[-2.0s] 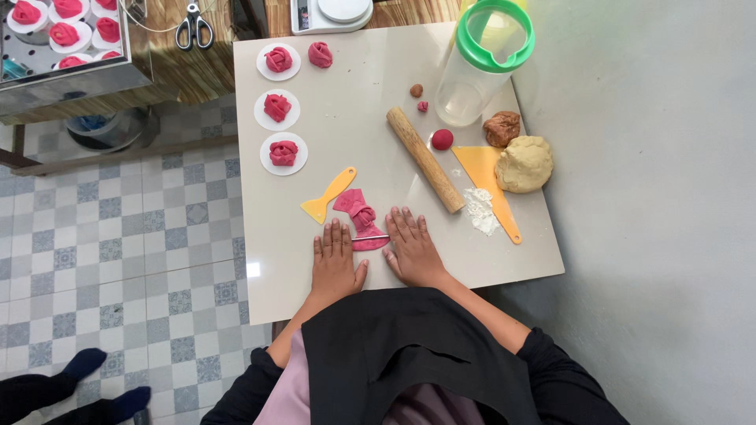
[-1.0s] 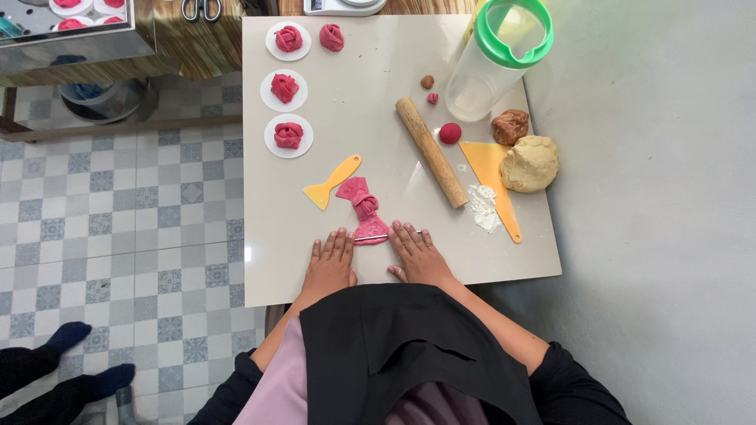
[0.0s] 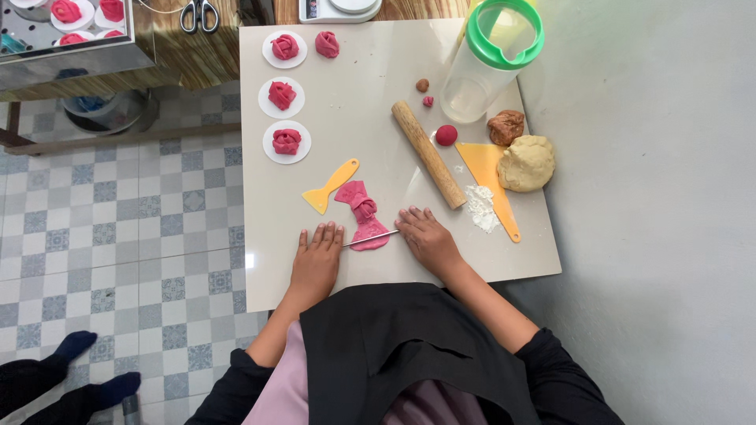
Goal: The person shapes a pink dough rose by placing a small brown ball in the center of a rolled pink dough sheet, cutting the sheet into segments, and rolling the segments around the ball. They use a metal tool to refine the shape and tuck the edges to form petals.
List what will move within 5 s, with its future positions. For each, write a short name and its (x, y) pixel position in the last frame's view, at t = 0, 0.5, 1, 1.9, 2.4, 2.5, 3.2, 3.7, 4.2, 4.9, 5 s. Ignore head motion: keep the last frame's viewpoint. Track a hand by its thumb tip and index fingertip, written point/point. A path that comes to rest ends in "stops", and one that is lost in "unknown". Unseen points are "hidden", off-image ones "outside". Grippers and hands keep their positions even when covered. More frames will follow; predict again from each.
thin metal rod: (373, 237) (374, 245) (375, 249) (366, 232) (375, 204) (379, 199) (364, 195) (358, 196) (351, 191) (349, 186) (349, 186)
small yellow scraper: (331, 185) (331, 185) (331, 185) (331, 185) (331, 178) (331, 169) (347, 147) stops
left hand: (334, 254)/(341, 230) (335, 265)/(347, 243) (336, 271)/(352, 252) (325, 239)/(333, 230) (340, 221)/(327, 199) (343, 215)/(330, 188) (358, 230)/(336, 198) (370, 238)/(334, 203) (367, 230)/(329, 194) (365, 221)/(324, 184) (364, 218)/(324, 182)
right hand: (402, 233)/(397, 223) (411, 253)/(397, 238) (412, 261)/(399, 246) (400, 230)/(395, 228) (401, 199)/(401, 201) (407, 195)/(405, 198) (381, 191)/(375, 190) (387, 208)/(372, 184) (384, 203)/(366, 176) (382, 195)/(361, 169) (381, 193)/(360, 168)

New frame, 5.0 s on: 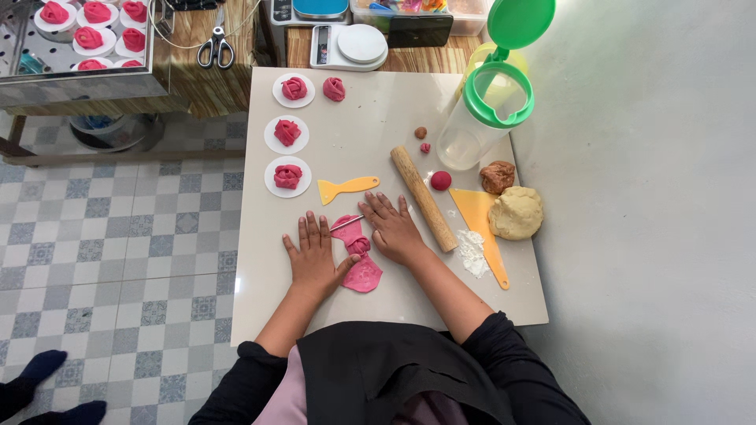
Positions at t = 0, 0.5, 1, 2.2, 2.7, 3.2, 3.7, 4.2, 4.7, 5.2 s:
thin metal rod: (347, 223) (348, 219) (347, 214) (348, 201) (352, 196) (352, 196) (351, 199) (357, 211) (354, 231) (348, 212)
left hand: (360, 256)/(324, 218) (359, 250)/(324, 214) (353, 236)/(318, 203) (353, 236)/(346, 211) (357, 243)/(351, 215) (357, 242)/(352, 213) (355, 244)/(348, 209) (348, 242)/(336, 201) (354, 267)/(331, 232) (350, 231)/(322, 199)
right hand: (378, 233)/(359, 206) (375, 227)/(358, 198) (372, 220)/(357, 188) (366, 198)/(367, 191) (368, 194)/(370, 191) (369, 193)/(371, 190) (367, 199)/(372, 195) (375, 210)/(378, 208) (375, 235)/(371, 216) (364, 200)/(367, 180)

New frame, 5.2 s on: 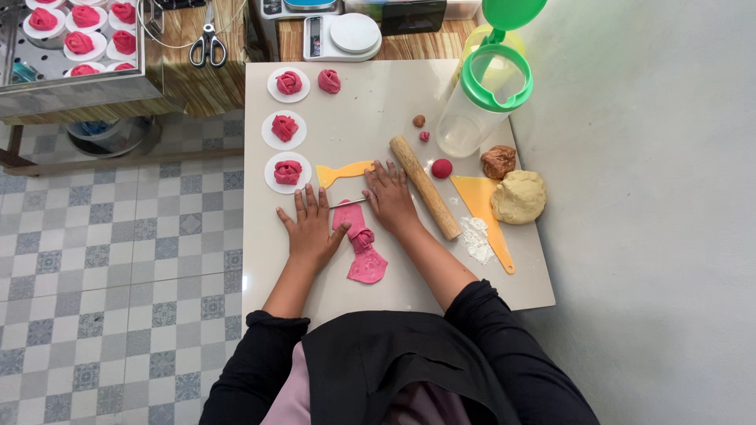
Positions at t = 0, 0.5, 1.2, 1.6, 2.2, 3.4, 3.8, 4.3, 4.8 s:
thin metal rod: (348, 203) (349, 202) (356, 184) (359, 185) (361, 192) stops
left hand: (351, 222)/(321, 191) (341, 225)/(333, 202) (337, 221)/(330, 204) (334, 219)/(334, 209) (331, 219)/(329, 205) (375, 287)/(367, 272) (369, 273)/(359, 271) (375, 280)/(360, 256) (349, 254)/(349, 253)
right hand: (364, 190)/(366, 171) (364, 198)/(368, 193) (359, 194)/(362, 190) (345, 201)/(340, 191) (345, 201)/(344, 192) (385, 255)/(383, 258) (379, 251)/(366, 246) (374, 258)/(371, 254) (370, 251)/(369, 248)

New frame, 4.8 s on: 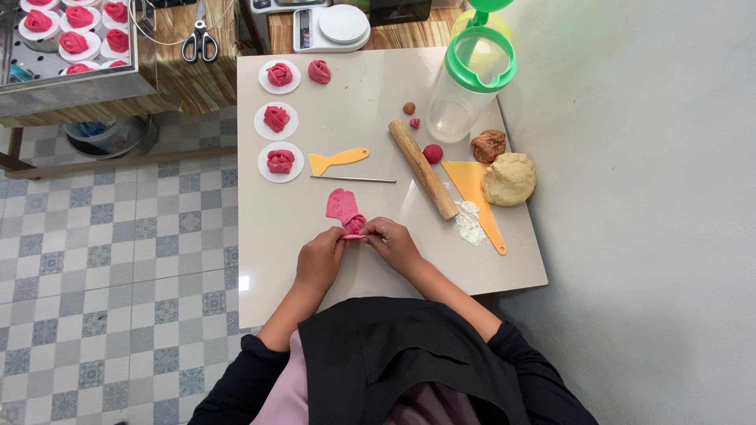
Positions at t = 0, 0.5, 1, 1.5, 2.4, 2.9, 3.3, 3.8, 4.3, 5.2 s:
left hand: (343, 240)/(343, 239) (344, 232)/(345, 222) (339, 227)/(343, 221) (338, 229)/(339, 223) (343, 242)/(332, 212) (332, 237)/(328, 208) (320, 208)/(319, 194) (325, 210)/(325, 200) (327, 208)/(325, 199) (347, 208)/(342, 198)
right hand: (363, 236)/(362, 233) (364, 233)/(363, 229) (370, 222)/(368, 220) (371, 216)/(367, 213) (375, 220)/(364, 211) (379, 215)/(366, 206) (367, 192)/(358, 187) (348, 192)/(348, 192) (348, 193)/(352, 193) (350, 200)/(350, 199)

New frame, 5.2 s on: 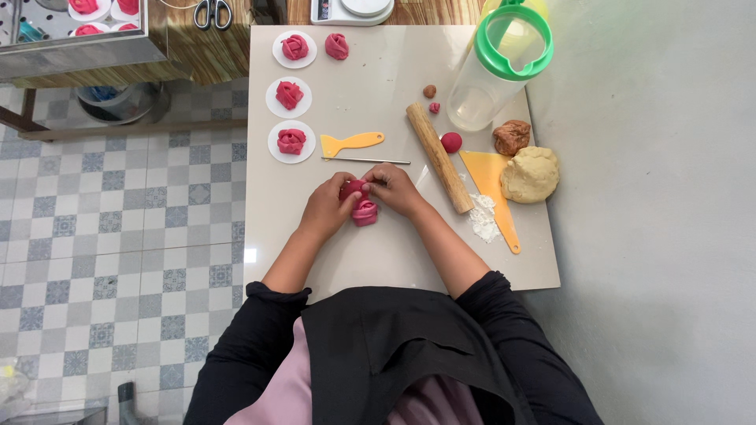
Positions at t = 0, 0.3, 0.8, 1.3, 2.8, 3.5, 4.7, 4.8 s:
left hand: (359, 194)/(353, 182) (348, 199)/(351, 189) (347, 213)/(350, 205) (350, 218)/(347, 205) (380, 259)/(353, 211) (385, 264)/(362, 213) (384, 251)/(352, 208) (386, 254)/(350, 206)
right hand: (362, 185)/(362, 184) (366, 186)/(364, 187) (369, 191)/(366, 191) (368, 190)/(368, 190) (377, 198)/(375, 189) (381, 200)/(374, 187) stops

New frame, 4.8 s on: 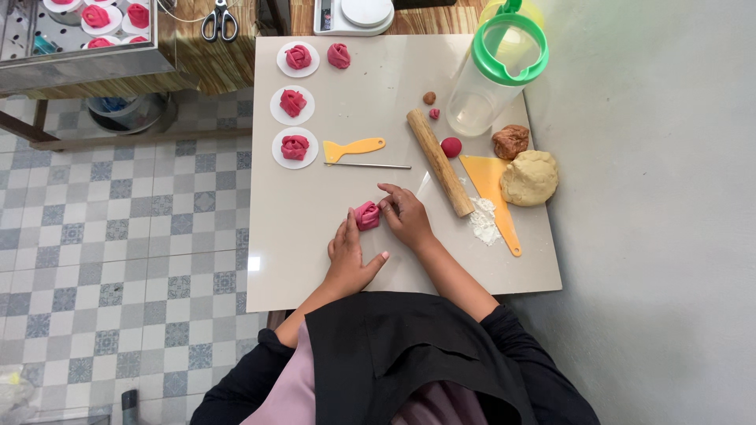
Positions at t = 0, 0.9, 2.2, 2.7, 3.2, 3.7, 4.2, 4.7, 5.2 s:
left hand: (387, 256)/(351, 210) (388, 262)/(350, 215) (357, 249)/(352, 213) (362, 224)/(356, 197) (365, 205)/(365, 205) (363, 206)/(365, 196) (359, 208)/(364, 202) (357, 214)/(363, 201) (358, 219)/(363, 200)
right hand: (383, 200)/(379, 187) (384, 200)/(379, 186) (386, 197)/(379, 185) (384, 201)/(376, 181) (381, 201)/(372, 198) stops

